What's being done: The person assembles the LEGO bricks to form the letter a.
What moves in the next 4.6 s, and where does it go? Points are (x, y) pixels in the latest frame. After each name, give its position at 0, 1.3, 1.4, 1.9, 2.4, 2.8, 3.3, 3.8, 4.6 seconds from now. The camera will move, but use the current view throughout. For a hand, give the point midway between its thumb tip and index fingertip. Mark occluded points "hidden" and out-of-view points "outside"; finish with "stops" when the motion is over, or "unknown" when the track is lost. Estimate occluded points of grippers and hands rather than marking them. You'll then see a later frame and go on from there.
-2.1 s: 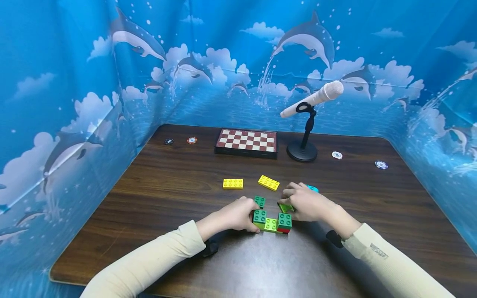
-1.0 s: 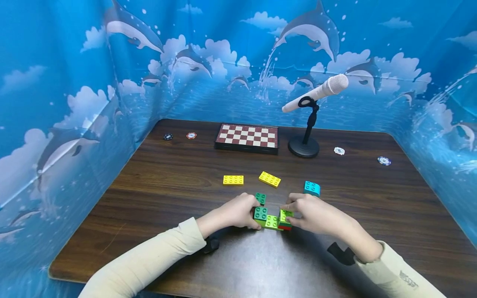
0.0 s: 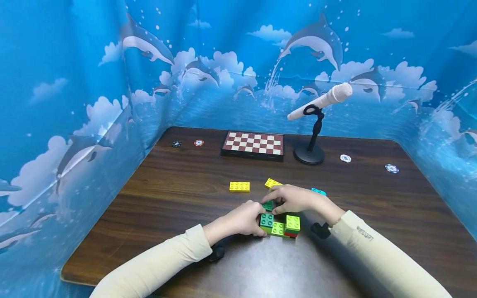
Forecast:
lime square LEGO brick: (293, 223) hidden hidden hidden hidden hidden (287, 217) (286, 217) (289, 213)
green square LEGO brick: (268, 206) (268, 217) (268, 217) (266, 218) (269, 221) (269, 222) (262, 216) (262, 215) (261, 211)
yellow LEGO plate: (273, 184) (273, 184) (273, 184) (273, 184) (273, 184) (273, 184) (276, 188) (277, 190) (276, 208)
left hand: (261, 231) (262, 230) (262, 230) (262, 231) (264, 232) (262, 233) (256, 228) (256, 228) (259, 222)
right hand: (262, 209) (263, 222) (262, 221) (261, 223) (264, 226) (263, 224) (279, 190) (276, 194) (278, 210)

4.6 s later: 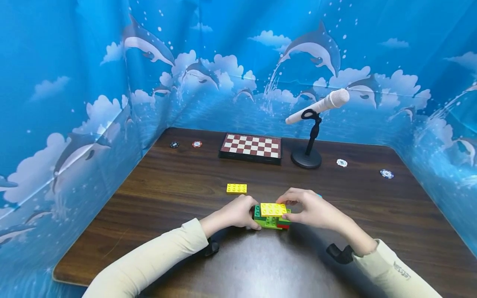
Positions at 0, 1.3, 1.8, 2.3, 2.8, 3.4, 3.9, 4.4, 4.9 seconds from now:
yellow LEGO plate: (236, 189) (236, 189) (236, 189) (236, 189) (236, 189) (253, 186) (262, 192) (269, 206) (269, 207)
right hand: (275, 211) (274, 215) (269, 213) (265, 200) (241, 188) (251, 186) (258, 193) (265, 208) (264, 210)

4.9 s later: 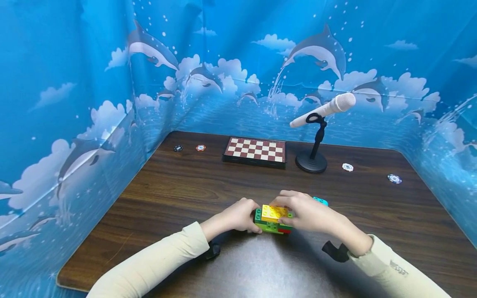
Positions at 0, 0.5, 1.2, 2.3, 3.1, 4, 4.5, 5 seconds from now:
lime, green and red LEGO assembly: (271, 228) (271, 228) (271, 228) (273, 223) stops
lime square LEGO brick: hidden hidden hidden (288, 213) (285, 203) stops
green square LEGO brick: (259, 215) (259, 216) (259, 214) (262, 208) (263, 201) (265, 206) stops
yellow LEGO plate: (271, 219) (271, 219) (271, 218) (276, 208) (274, 199) (276, 204) stops
yellow LEGO plate: (274, 213) (274, 213) (274, 212) (277, 202) (274, 195) (276, 200) stops
turquoise curved LEGO brick: (321, 201) (321, 201) (321, 201) (319, 205) (320, 206) (318, 206) (305, 216) (297, 228)
left hand: (256, 228) (257, 227) (256, 222) (258, 211) (256, 207) (259, 211) stops
right hand: (269, 216) (270, 216) (268, 216) (314, 206) (315, 206) (311, 206) (297, 215) (289, 230)

